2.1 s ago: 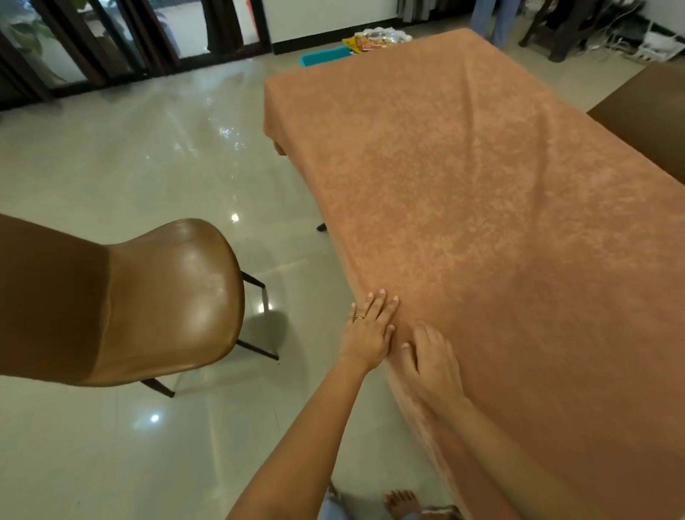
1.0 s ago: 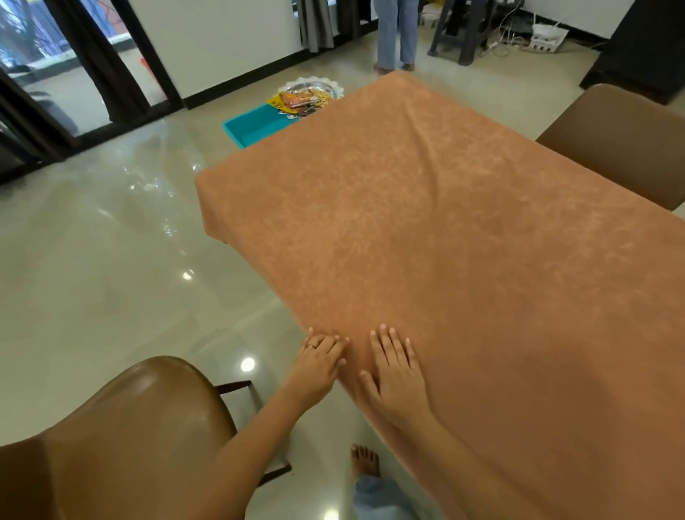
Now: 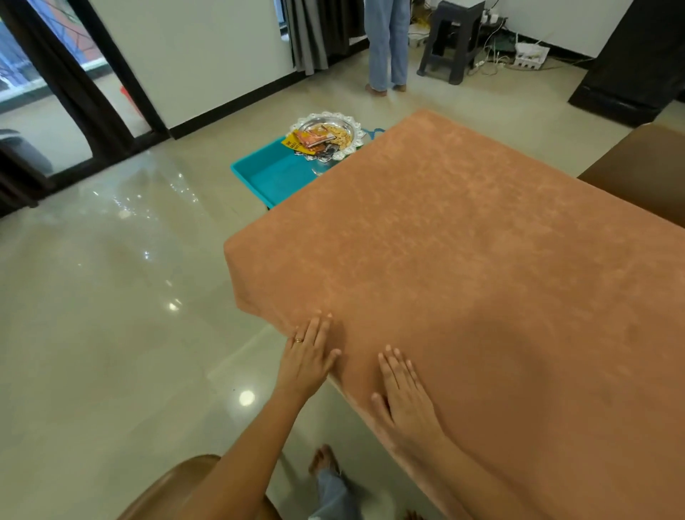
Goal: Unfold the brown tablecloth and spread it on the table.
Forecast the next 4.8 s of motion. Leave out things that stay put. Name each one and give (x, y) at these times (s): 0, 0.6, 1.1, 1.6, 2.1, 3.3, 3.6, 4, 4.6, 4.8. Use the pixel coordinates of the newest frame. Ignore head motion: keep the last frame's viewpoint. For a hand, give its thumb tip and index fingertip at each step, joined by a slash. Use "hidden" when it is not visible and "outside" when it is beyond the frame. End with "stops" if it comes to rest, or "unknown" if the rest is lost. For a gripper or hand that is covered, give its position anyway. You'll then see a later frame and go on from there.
brown tablecloth: (530, 322) (441, 276) (432, 237) (412, 216) (372, 203) (408, 234) (404, 217) (409, 196) (435, 170) (446, 167)
left hand: (335, 345)/(321, 322) (285, 289)/(282, 278) (272, 254)/(272, 241) (282, 225)/(280, 205) (267, 204)/(277, 200) (269, 216)/(267, 201) (287, 206)/(290, 196) (297, 201)/(295, 195) (337, 180)/(335, 168) (340, 185)/(339, 174)
right hand: (369, 385)/(379, 351) (312, 336)/(323, 313) (294, 310)/(307, 283) (284, 278)/(296, 252) (284, 246)/(297, 239) (336, 248)/(360, 241) (296, 215)/(301, 195) (340, 174)/(349, 161) (364, 151)/(365, 140) (372, 150)/(370, 139)

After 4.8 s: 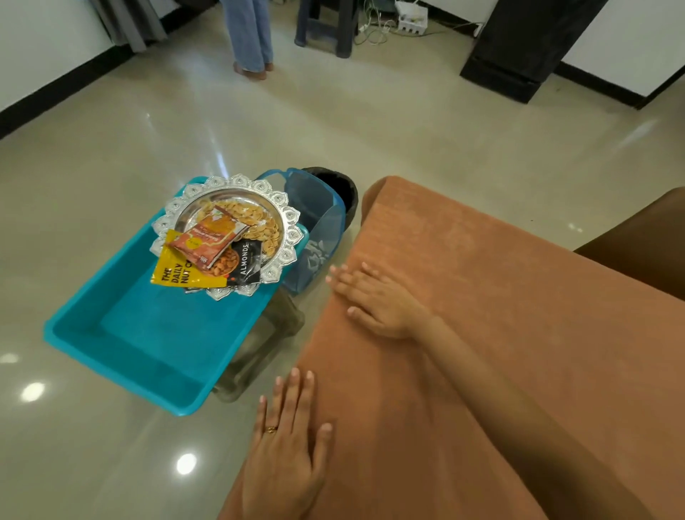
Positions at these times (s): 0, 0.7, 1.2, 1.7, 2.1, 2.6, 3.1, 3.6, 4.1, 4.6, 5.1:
brown tablecloth: (541, 381) (487, 393) (482, 370) (502, 384) (508, 414) (515, 489) outside outside outside outside outside
left hand: (325, 420)/(307, 375) (366, 292)/(348, 260) (368, 293)/(350, 260) (362, 292)/(349, 263) (342, 297)/(338, 275) (270, 388)/(270, 359) (321, 424)/(326, 377) outside/(318, 466) outside outside outside
right hand: (350, 298)/(336, 268) (358, 262)/(343, 238) (376, 212)/(368, 193) (377, 227)/(376, 203) (362, 293)/(362, 258) (267, 459)/(279, 404) outside outside outside outside outside

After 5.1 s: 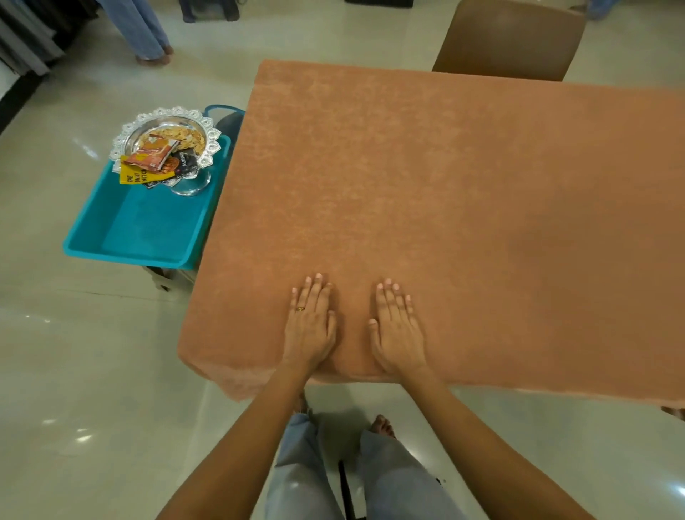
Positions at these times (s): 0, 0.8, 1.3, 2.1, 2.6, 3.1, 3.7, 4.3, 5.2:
brown tablecloth: (466, 214) (498, 216) (478, 211) (489, 221) (524, 222) (533, 226) (589, 227) (603, 228) outside
left hand: (330, 311)/(325, 286) (431, 325)/(429, 297) (460, 324)/(456, 296) (515, 335)/(515, 305) (568, 337)/(550, 308) (576, 337)/(558, 306) (617, 342)/(599, 313) outside/(677, 325) outside
right hand: (375, 319)/(386, 290) (443, 336)/(447, 307) (480, 329)/(490, 303) (537, 339)/(546, 314) (583, 341)/(589, 314) (660, 350)/(665, 325) outside outside outside

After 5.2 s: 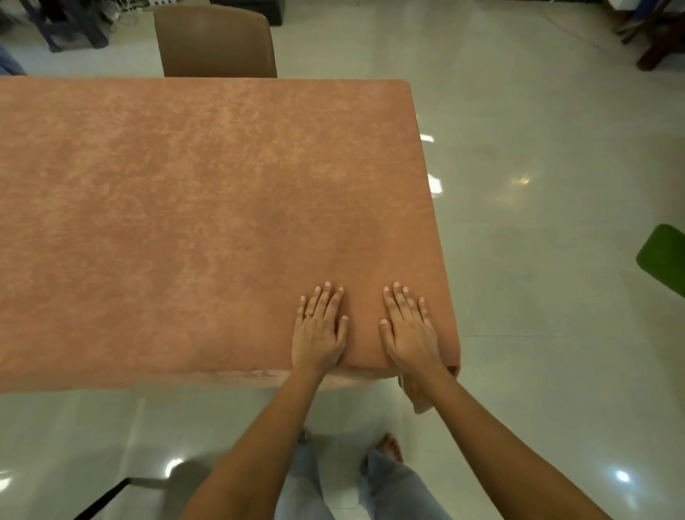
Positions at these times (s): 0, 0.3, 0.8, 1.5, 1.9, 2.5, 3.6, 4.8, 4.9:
brown tablecloth: (203, 214) (201, 217) (205, 216) (242, 209) (249, 198) (265, 186) (260, 164) (275, 132) (272, 131)
left hand: (342, 318)/(336, 291) (344, 317)/(338, 292) (345, 313)/(335, 286) (405, 309)/(381, 290) (414, 305)/(386, 298) (414, 294)/(385, 289) (404, 262)/(377, 262) (398, 169)/(373, 177) (396, 163)/(373, 171)
right hand: (386, 320)/(392, 292) (401, 314)/(408, 282) (423, 319)/(424, 288) (435, 302)/(420, 275) (414, 303)/(391, 284) (414, 290)/(387, 279) (401, 204)/(377, 199) (395, 162)/(372, 161) (395, 162)/(372, 161)

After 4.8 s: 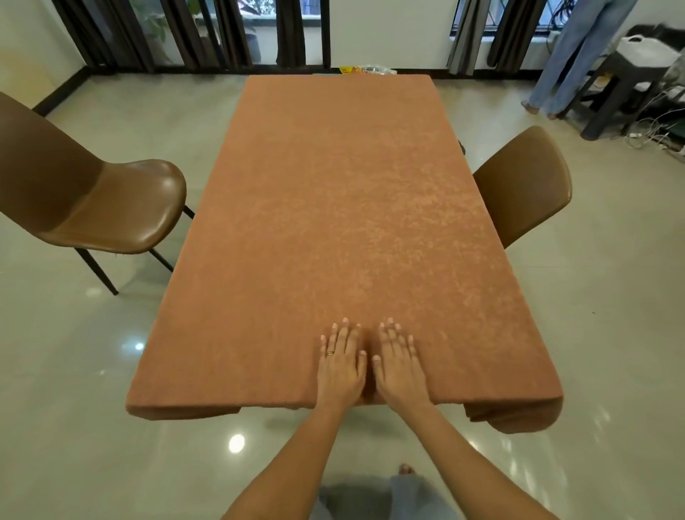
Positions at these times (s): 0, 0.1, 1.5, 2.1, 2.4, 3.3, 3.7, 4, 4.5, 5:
brown tablecloth: (342, 209) (347, 208) (398, 208) (399, 211) (403, 212) (420, 195) (417, 186) (403, 177) (402, 169) (398, 160)
left hand: (358, 354)/(356, 330) (374, 355)/(366, 330) (496, 329)/(470, 312) (494, 336)/(470, 320) (500, 339)/(474, 325) (507, 321)/(478, 316) (492, 281)/(464, 288) (482, 281)/(456, 285) (479, 235)/(456, 238) (469, 230)/(454, 244)
right hand: (379, 356)/(386, 333) (386, 360)/(391, 335) (530, 357)/(524, 327) (526, 358)/(506, 330) (509, 335)/(485, 315) (491, 272)/(464, 262) (490, 280)/(463, 272) (477, 251)/(451, 244) (476, 241)/(451, 239) (460, 177)/(439, 171)

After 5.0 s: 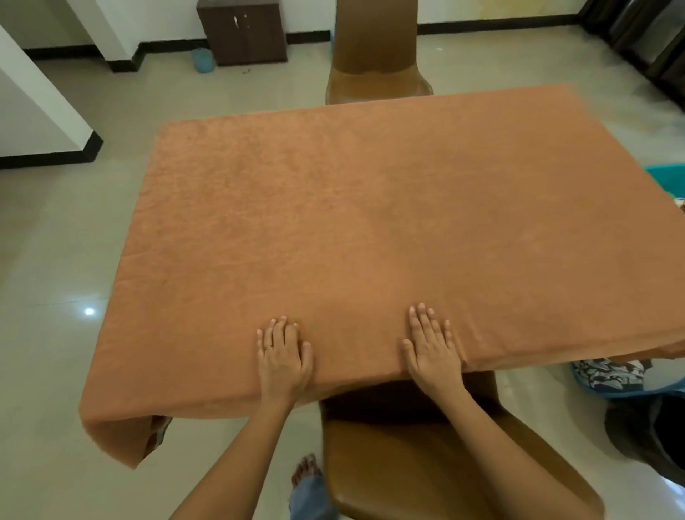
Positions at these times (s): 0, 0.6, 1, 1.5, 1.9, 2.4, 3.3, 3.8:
brown tablecloth: (380, 225) (404, 226) (415, 227) (439, 218) (465, 216) (468, 220) (533, 205) (579, 194)
left hand: (304, 343)/(293, 330) (406, 335)/(388, 307) (472, 309)/(454, 285) (512, 303)/(490, 285) (534, 299)/(511, 278) (573, 299)/(552, 275) (656, 272)/(631, 249) outside/(666, 238)
right hand: (408, 336)/(417, 306) (487, 324)/(489, 301) (470, 324)/(469, 298) (534, 307)/(533, 286) (592, 297)/(584, 272) (604, 297)/(595, 272) outside outside

